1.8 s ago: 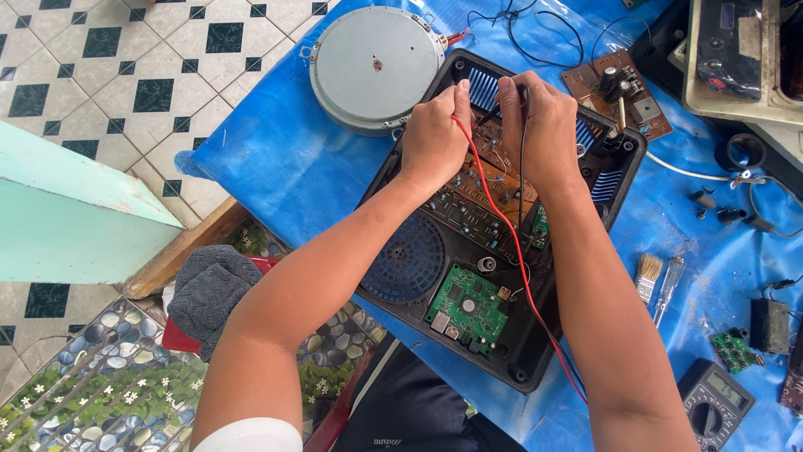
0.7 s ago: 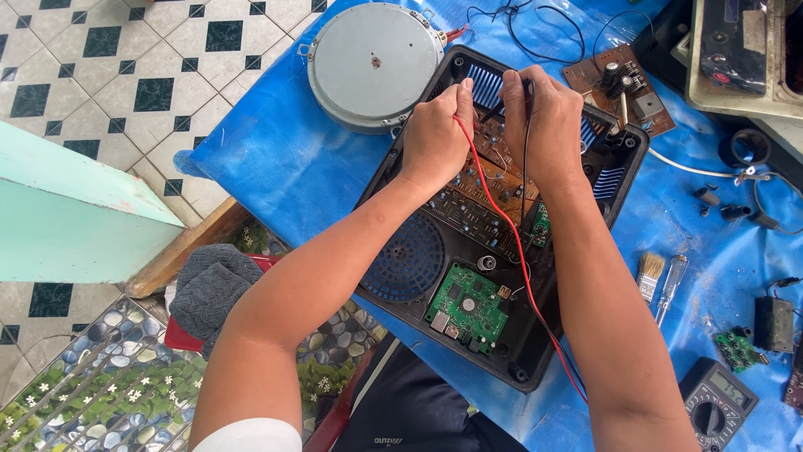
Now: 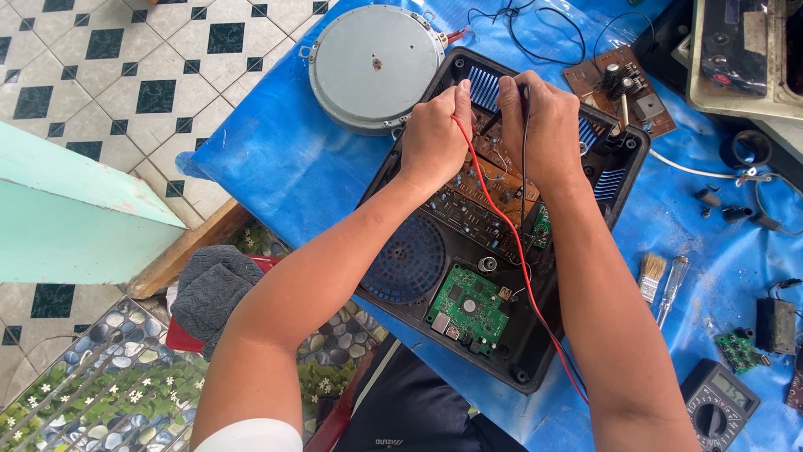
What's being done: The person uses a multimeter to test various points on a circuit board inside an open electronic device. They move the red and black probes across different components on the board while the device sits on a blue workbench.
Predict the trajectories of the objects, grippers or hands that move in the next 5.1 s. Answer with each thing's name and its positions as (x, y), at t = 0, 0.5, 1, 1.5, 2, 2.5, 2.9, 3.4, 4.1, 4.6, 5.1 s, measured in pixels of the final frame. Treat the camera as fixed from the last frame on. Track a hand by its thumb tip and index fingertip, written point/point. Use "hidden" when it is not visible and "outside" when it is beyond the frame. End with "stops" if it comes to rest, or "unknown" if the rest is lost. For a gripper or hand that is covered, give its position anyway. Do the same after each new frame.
red multimeter probe: (459, 119) (464, 121) (467, 124) (467, 124) (477, 131) (475, 129) (475, 129) stops
black multimeter probe: (523, 97) (536, 93) (532, 96) (536, 95) (540, 93) (541, 93) (543, 92) (532, 98) stops
left hand: (465, 84)/(473, 113) (472, 83)/(479, 116) (472, 88)/(480, 113) (473, 87)/(481, 115) (485, 97)/(488, 127) (481, 94)/(487, 120) (481, 95)/(487, 118) (477, 91)/(481, 122) (474, 91)/(480, 119) (475, 94)/(482, 123) (477, 95)/(481, 127)
right hand: (502, 80)/(503, 98) (516, 70)/(518, 95) (513, 75)/(516, 97) (517, 72)/(520, 95) (523, 70)/(527, 98) (526, 70)/(529, 97) (528, 67)/(527, 92) (514, 77)/(519, 101) (511, 78)/(515, 99) stops

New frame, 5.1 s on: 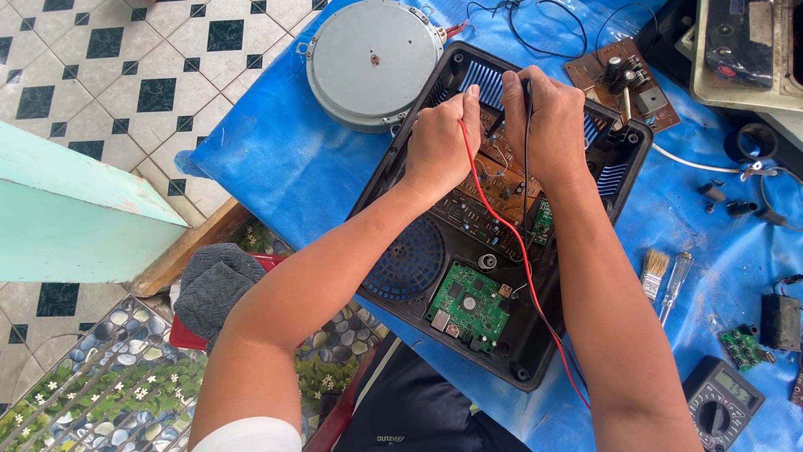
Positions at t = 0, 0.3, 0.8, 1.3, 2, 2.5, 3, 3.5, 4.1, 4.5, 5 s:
red multimeter probe: (467, 123) (471, 126) (475, 128) (474, 128) (479, 131) (482, 142) (482, 141) (483, 142) (482, 141) (482, 142) (475, 135)
black multimeter probe: (526, 94) (538, 89) (538, 89) (539, 89) (542, 88) (542, 90) (542, 89) (542, 89) (534, 93) stops
left hand: (475, 90)/(480, 122) (477, 87)/(485, 118) (482, 91)/(487, 121) (480, 90)/(491, 114) (489, 94)/(496, 117) (500, 107)/(496, 131) (498, 108)/(497, 123) (501, 108)/(495, 134) (499, 109)/(495, 133) (500, 108)/(496, 132) (491, 99)/(489, 126)
right hand: (506, 76)/(511, 97) (520, 65)/(527, 96) (522, 66)/(532, 98) (524, 66)/(533, 97) (527, 65)/(534, 94) (528, 65)/(536, 99) (529, 66)/(534, 96) (529, 65)/(537, 100) (521, 70)/(529, 96) (517, 71)/(527, 100) (514, 74)/(522, 100)

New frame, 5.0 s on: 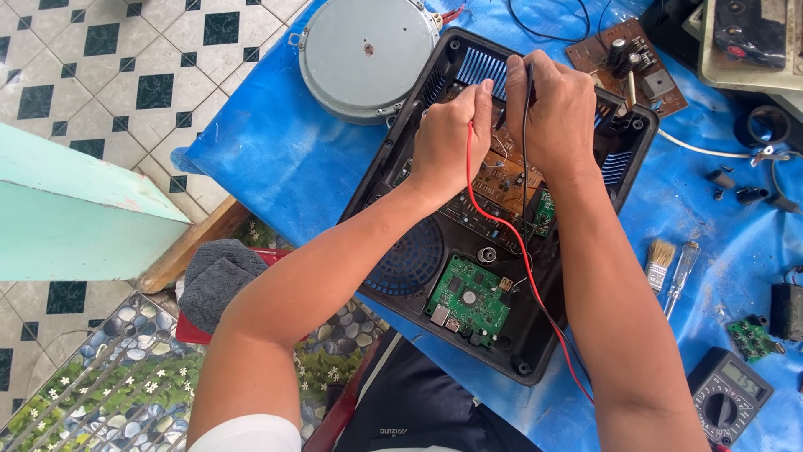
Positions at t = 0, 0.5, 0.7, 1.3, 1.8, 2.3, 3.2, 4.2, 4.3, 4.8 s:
red multimeter probe: (473, 124) (474, 126) (474, 126) (475, 130) (477, 127) (481, 122) (504, 111) stops
black multimeter probe: (529, 83) (526, 86) (529, 85) (532, 83) (546, 77) (559, 72) (570, 111) (567, 111) (565, 112) (561, 114)
left hand: (488, 87)/(487, 115) (490, 91)/(489, 114) (489, 90)/(488, 117) (492, 96)/(493, 123) (490, 90)/(497, 108) (494, 85)/(497, 108) (514, 71)/(526, 102) (504, 73)/(513, 112) stops
right hand: (513, 59)/(522, 87) (508, 63)/(520, 92) (510, 62)/(521, 91) (517, 61)/(531, 97) (532, 48)/(541, 88) (549, 37)/(553, 66) (581, 79)/(574, 99) (579, 80)/(570, 106) (577, 82)/(567, 106) (570, 86)/(564, 104)

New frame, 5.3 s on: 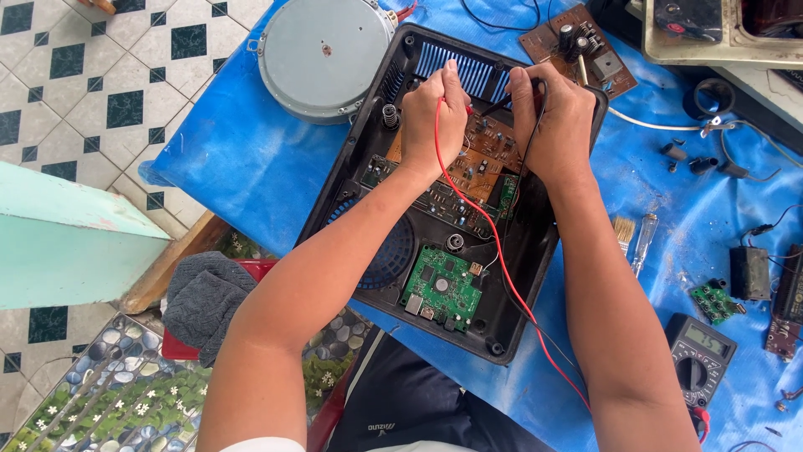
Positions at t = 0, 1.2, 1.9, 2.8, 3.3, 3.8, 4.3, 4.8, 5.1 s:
black multimeter probe: (509, 99) (508, 100) (512, 100) (509, 102) (498, 109) (495, 109) (491, 115) (486, 111) (485, 111)
right hand: (514, 70)/(511, 90) (512, 71)/(511, 90) (521, 70)/(516, 93) (522, 70)/(518, 92) (501, 83)/(507, 94) (482, 96)/(492, 105) (478, 100)/(486, 111) (489, 90)/(496, 98) (489, 90)/(494, 99)

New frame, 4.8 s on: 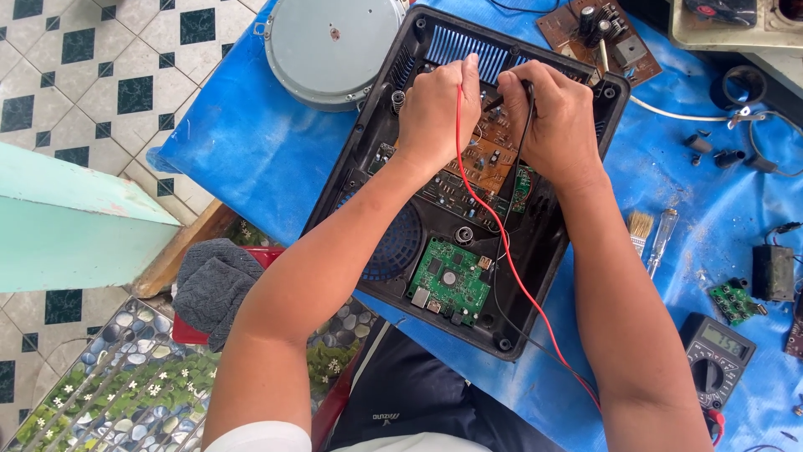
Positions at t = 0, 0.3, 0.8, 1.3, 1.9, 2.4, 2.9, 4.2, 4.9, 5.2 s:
red multimeter probe: (462, 92) (459, 89) (459, 92) (467, 98) (468, 103) (468, 101) (451, 90) (468, 106) stops
left hand: (473, 57)/(471, 95) (470, 52)/(474, 95) (466, 52)/(472, 95) (466, 47)/(476, 96) (469, 54)/(477, 102) (470, 52)/(476, 103) (465, 54)/(463, 103) (476, 59)/(480, 109) stops

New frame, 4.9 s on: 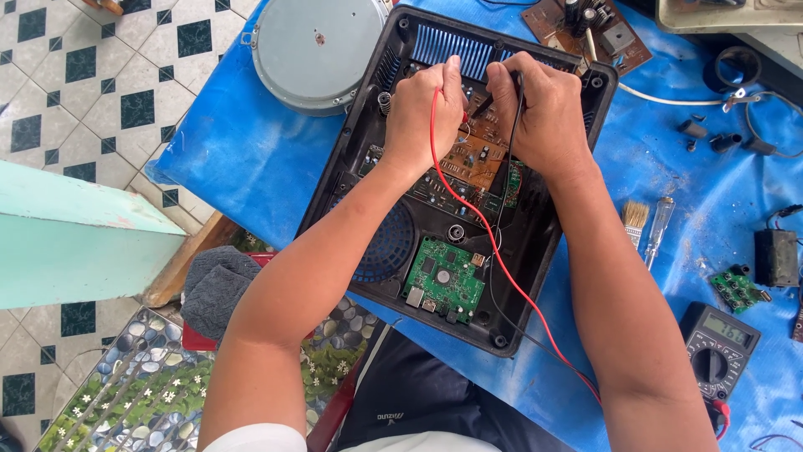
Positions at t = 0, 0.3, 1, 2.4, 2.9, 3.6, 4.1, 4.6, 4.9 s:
red multimeter probe: (453, 104) (453, 105) (454, 104) (469, 110) stops
black multimeter probe: (488, 102) (489, 103) (490, 103) (503, 97) stops
left hand: (455, 57)/(463, 106) (456, 58)/(464, 107) (458, 59)/(465, 106) (470, 68)/(477, 106) stops
right hand: (492, 69)/(499, 83) (494, 68)/(500, 84) (494, 68)/(500, 84) (512, 52)/(519, 73) stops

